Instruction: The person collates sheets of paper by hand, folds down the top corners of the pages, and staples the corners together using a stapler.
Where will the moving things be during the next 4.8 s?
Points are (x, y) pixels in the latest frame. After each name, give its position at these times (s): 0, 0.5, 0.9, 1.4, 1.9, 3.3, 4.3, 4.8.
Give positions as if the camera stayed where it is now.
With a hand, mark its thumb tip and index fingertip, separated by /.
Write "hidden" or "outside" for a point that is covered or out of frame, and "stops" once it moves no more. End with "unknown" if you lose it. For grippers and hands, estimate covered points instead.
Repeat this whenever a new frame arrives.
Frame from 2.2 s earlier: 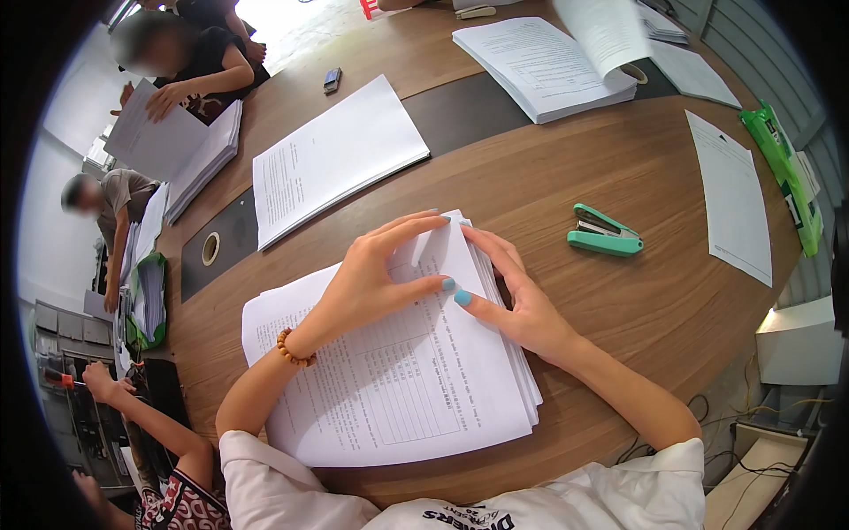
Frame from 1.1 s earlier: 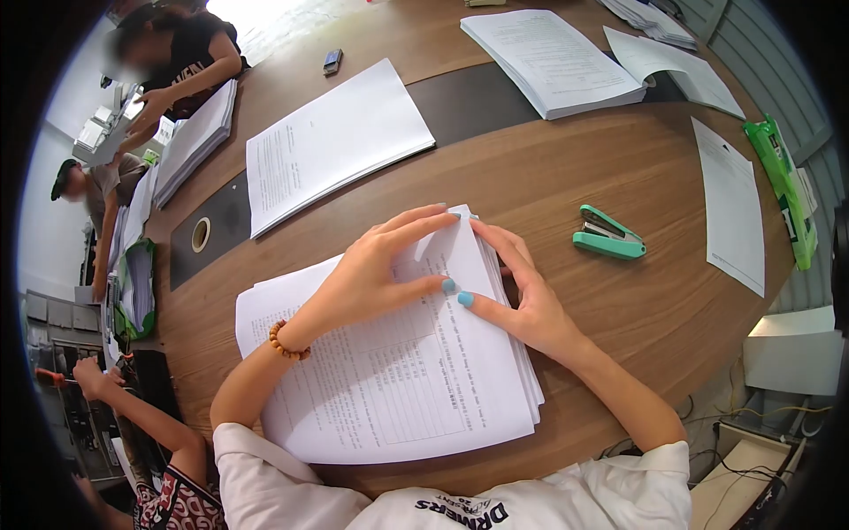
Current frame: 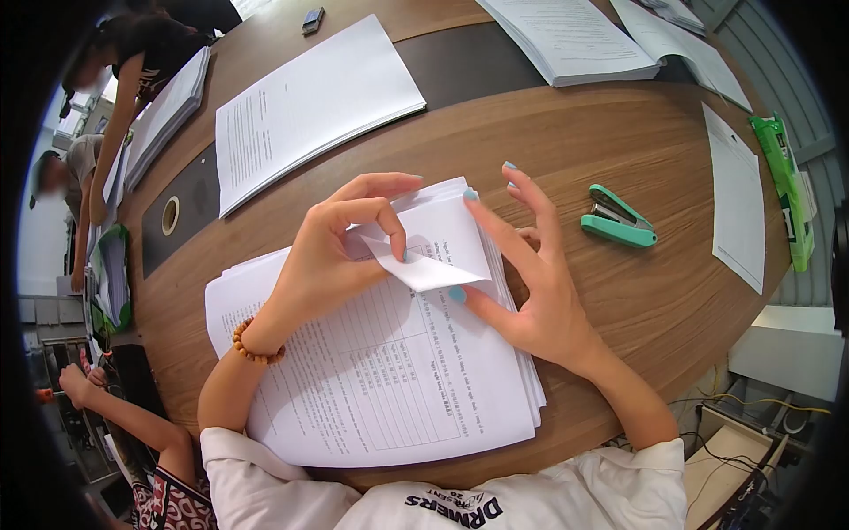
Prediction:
left hand: (405, 270)/(395, 254) (410, 263)/(398, 244) (400, 271)/(390, 258) (402, 273)/(415, 265) (408, 265)/(418, 239) (402, 279)/(416, 264) (395, 280)/(418, 271) (399, 279)/(415, 272)
right hand: (470, 293)/(468, 216) (467, 294)/(457, 235) (469, 292)/(450, 231) (470, 298)/(466, 215) (472, 290)/(451, 234) (478, 289)/(462, 242) (482, 292)/(467, 227) (485, 323)/(478, 259)

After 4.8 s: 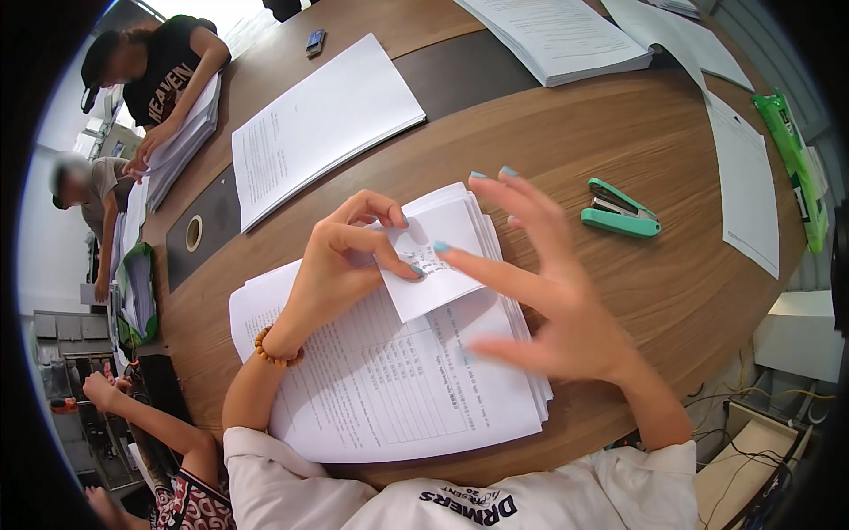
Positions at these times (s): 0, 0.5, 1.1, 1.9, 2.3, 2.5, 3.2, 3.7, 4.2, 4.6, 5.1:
left hand: (404, 280)/(416, 272) (402, 280)/(411, 275) (397, 281)/(415, 274) (399, 280)/(395, 279) (404, 277)/(398, 274) (406, 274)/(402, 259) (406, 284)/(402, 278) (406, 274)/(414, 240) (398, 237)/(425, 195) (407, 234)/(431, 195) (409, 225)/(428, 196)
right hand: (481, 316)/(469, 255) (601, 522)/(525, 502) (464, 314)/(462, 235) (476, 294)/(461, 220) (478, 294)/(448, 238) (476, 290)/(447, 235) (477, 297)/(455, 234) (481, 280)/(468, 242) (470, 257)/(466, 203) (464, 259)/(468, 199) (464, 257)/(468, 200)

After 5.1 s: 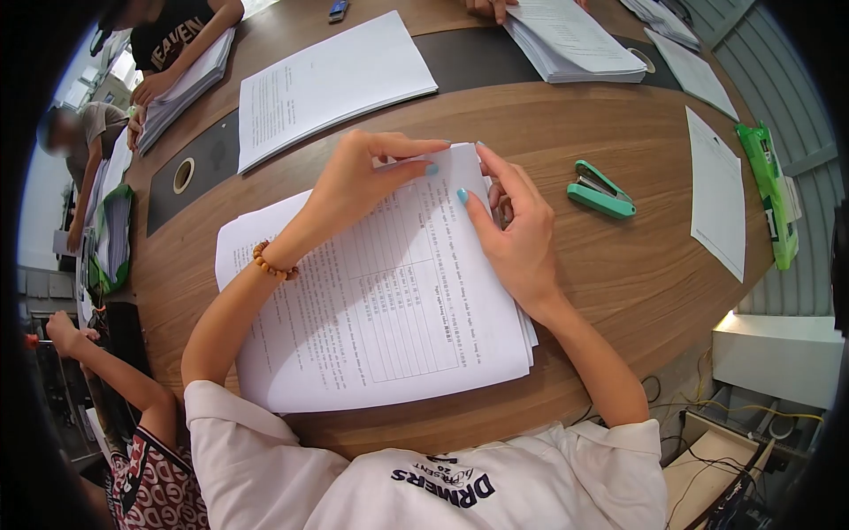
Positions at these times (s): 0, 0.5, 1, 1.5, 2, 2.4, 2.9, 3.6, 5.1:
mint green stapler: (601, 193) (601, 193) (601, 193) (601, 193) (576, 163) (510, 170) (502, 163) (530, 142) hidden
set of printed sheets: (378, 291) (378, 292) (379, 291) (378, 292) (378, 292) (375, 291) (375, 292) (374, 293) (278, 17)
left hand: (421, 169)/(443, 146) (418, 173)/(445, 148) (420, 177)/(450, 147) (424, 179)/(454, 148) (425, 168)/(450, 132) (426, 177)/(453, 149) (428, 178)/(455, 150) (422, 174)/(444, 147) (164, 27)/(191, 1)
right hand: (470, 200)/(479, 152) (466, 204)/(478, 157) (468, 202)/(480, 154) (520, 183)/(540, 136) (575, 179)/(573, 144) (510, 194)/(504, 161) (491, 188)/(499, 162) (522, 169)/(519, 146) (296, 6)/(286, 16)

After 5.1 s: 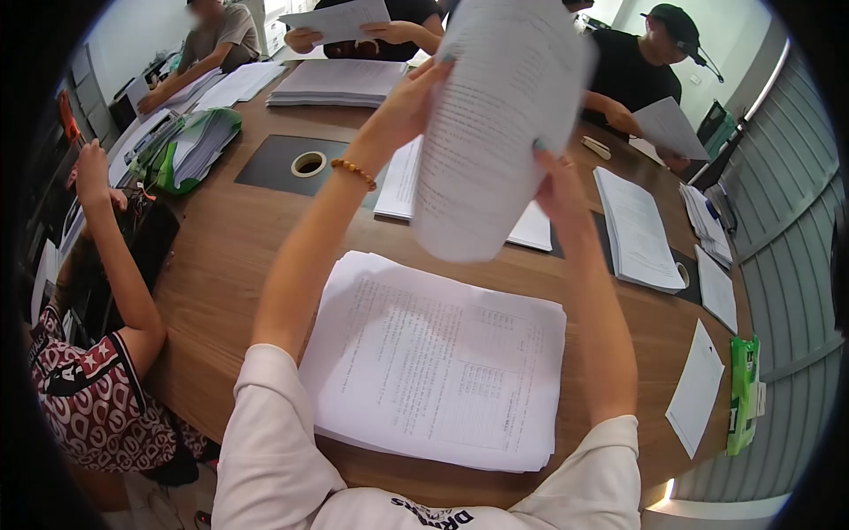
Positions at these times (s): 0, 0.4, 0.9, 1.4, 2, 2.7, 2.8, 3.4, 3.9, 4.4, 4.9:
mint green stapler: hidden hidden (621, 349) (620, 358) (619, 368) stops
set of printed sheets: (497, 126) (469, 162) (466, 181) (466, 185) (486, 197) stops
left hand: (447, 58)/(465, 54) (327, 158)/(352, 160) (385, 224)/(393, 191) (378, 196)/(382, 175) outside (525, 336)/(545, 307) (527, 337)/(546, 307) (529, 336)/(539, 307) (528, 337)/(539, 307) (524, 339)/(547, 301) (513, 335)/(520, 332)
right hand: (534, 146)/(511, 137) (491, 182)/(457, 160) (484, 212)/(452, 198) (520, 238)/(507, 207) (624, 373)/(624, 361) (553, 378)/(578, 337) (545, 377)/(571, 337) (542, 372)/(568, 332) (547, 371)/(570, 329) (537, 372)/(560, 333) (546, 368)/(581, 320)

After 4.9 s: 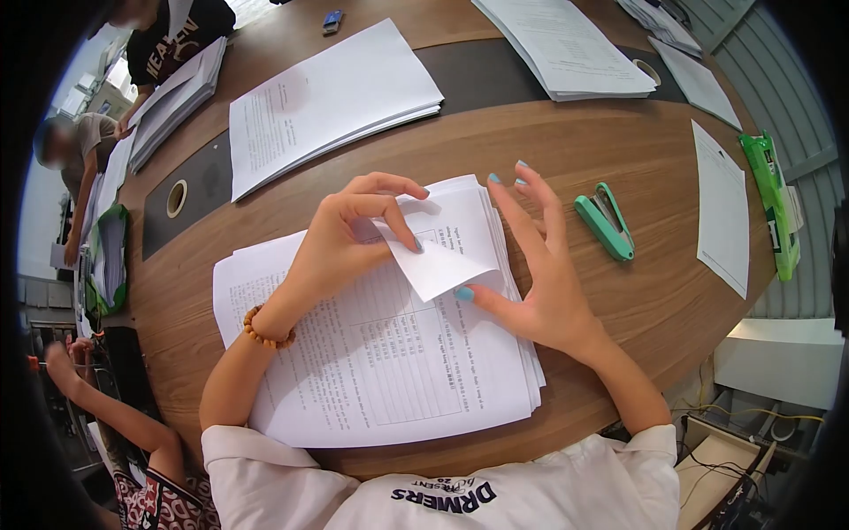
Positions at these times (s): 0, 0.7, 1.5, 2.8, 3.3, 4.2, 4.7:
left hand: (407, 258)/(408, 253) (403, 251)/(415, 240) (401, 258)/(421, 253) stops
right hand: (472, 285)/(492, 191) (483, 278)/(466, 216) (479, 279)/(483, 219) (476, 272)/(477, 217) (474, 272)/(483, 207) (478, 269)/(482, 223) (475, 278)/(458, 229)

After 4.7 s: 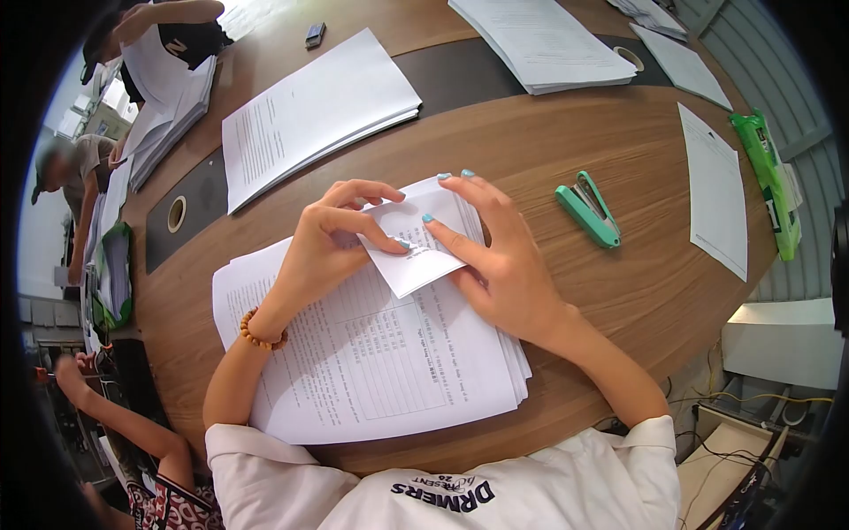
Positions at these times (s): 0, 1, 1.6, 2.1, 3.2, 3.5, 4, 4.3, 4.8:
left hand: (388, 259)/(403, 247) (385, 257)/(403, 253) (383, 263)/(396, 259) (377, 268)/(394, 255) (391, 212)/(418, 174) (397, 210)/(422, 176) (399, 214)/(429, 179) (401, 212)/(431, 178) (409, 209)/(430, 184)
right hand: (455, 273)/(432, 226) (455, 271)/(443, 217) (454, 274)/(456, 205) (457, 264)/(438, 205) (454, 238)/(452, 187) (454, 236)/(453, 185) (458, 236)/(456, 188) (458, 242)/(462, 195) (461, 231)/(462, 180)

